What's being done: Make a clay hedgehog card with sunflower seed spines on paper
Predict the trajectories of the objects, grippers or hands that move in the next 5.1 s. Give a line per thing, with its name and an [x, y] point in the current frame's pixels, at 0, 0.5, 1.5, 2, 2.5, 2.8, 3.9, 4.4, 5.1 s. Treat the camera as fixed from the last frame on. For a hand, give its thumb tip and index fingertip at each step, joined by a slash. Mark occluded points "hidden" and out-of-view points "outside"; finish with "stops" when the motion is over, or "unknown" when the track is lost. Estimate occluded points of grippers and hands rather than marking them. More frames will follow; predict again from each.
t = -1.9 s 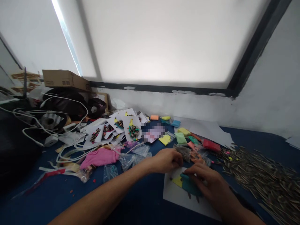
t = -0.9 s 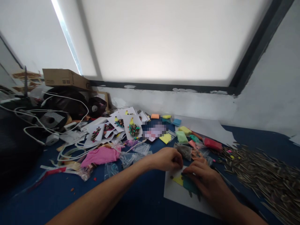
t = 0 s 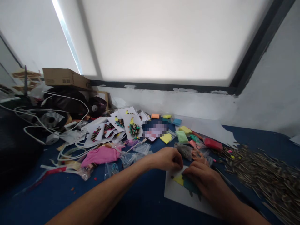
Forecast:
striped sunflower seed: hidden hidden hidden [209, 171] [199, 168] [197, 171] [186, 173] stops
right hand: [187, 171]/[182, 179] [192, 169]/[185, 170] [227, 160]/[228, 166] [208, 173]/[203, 172] [201, 171]/[195, 171] [199, 173]/[197, 176] [194, 172]/[187, 174] [192, 170]/[185, 175] [192, 170]/[184, 173]

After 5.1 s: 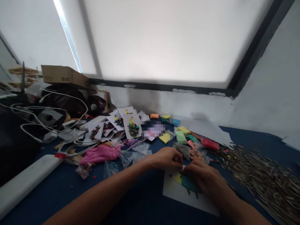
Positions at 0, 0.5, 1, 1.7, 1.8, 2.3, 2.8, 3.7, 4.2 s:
striped sunflower seed: hidden hidden hidden hidden hidden [218, 154] [195, 171] [183, 173] [183, 174]
right hand: [190, 169]/[182, 172] [190, 169]/[181, 172] [194, 172]/[181, 171] [219, 160]/[213, 159] [217, 160]/[212, 160] [220, 156]/[216, 156] [198, 171]/[194, 174] [193, 174]/[185, 177] [195, 178]/[186, 179]

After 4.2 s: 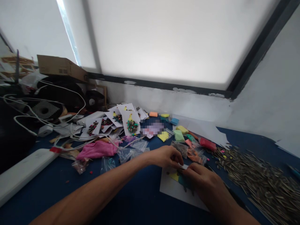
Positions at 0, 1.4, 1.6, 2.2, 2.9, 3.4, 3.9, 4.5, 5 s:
striped sunflower seed: hidden hidden [219, 158] [200, 166] [184, 175] [183, 173] stops
left hand: [182, 170]/[182, 167] [175, 163]/[183, 167] stops
right hand: [193, 176]/[183, 177] [222, 163]/[215, 165] [223, 161]/[218, 162] [201, 167]/[201, 171] [192, 177]/[187, 182] [191, 176]/[184, 179] [192, 176]/[185, 179] [192, 177]/[185, 181] [194, 181]/[185, 181]

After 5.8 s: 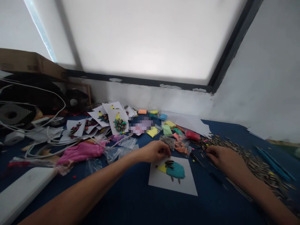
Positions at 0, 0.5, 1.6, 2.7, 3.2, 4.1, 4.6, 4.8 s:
striped sunflower seed: hidden [201, 152] [179, 160] [174, 164] [174, 165] [169, 167] stops
left hand: [164, 156]/[170, 158] [166, 156]/[170, 158] [164, 158]/[170, 159] [171, 160]/[168, 160] [167, 159]/[169, 160] [169, 159]/[169, 160] stops
right hand: [208, 153]/[206, 155] [204, 154]/[202, 157] [183, 161]/[178, 163] [179, 164]/[175, 165] [179, 166]/[176, 169] [173, 168]/[169, 172] stops

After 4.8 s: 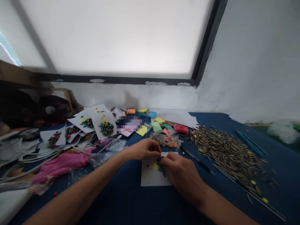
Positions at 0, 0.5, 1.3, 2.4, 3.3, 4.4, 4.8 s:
striped sunflower seed: hidden hidden hidden [189, 133] [162, 165] stops
right hand: [164, 165]/[162, 168] [195, 142]/[194, 143] [193, 143]/[189, 140] [192, 136]/[189, 137] [167, 166]/[164, 171] [168, 167]/[165, 172] [176, 149]/[177, 153]

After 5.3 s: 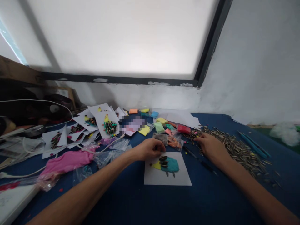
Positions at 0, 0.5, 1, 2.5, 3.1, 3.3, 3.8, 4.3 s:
striped sunflower seed: hidden hidden [196, 137] [165, 167] stops
right hand: [199, 141]/[193, 141] [198, 143]/[197, 145] [198, 139]/[198, 142] [170, 168]/[166, 172] [168, 167]/[163, 171] [168, 167]/[164, 170] [168, 167]/[167, 175] [171, 170]/[168, 175]

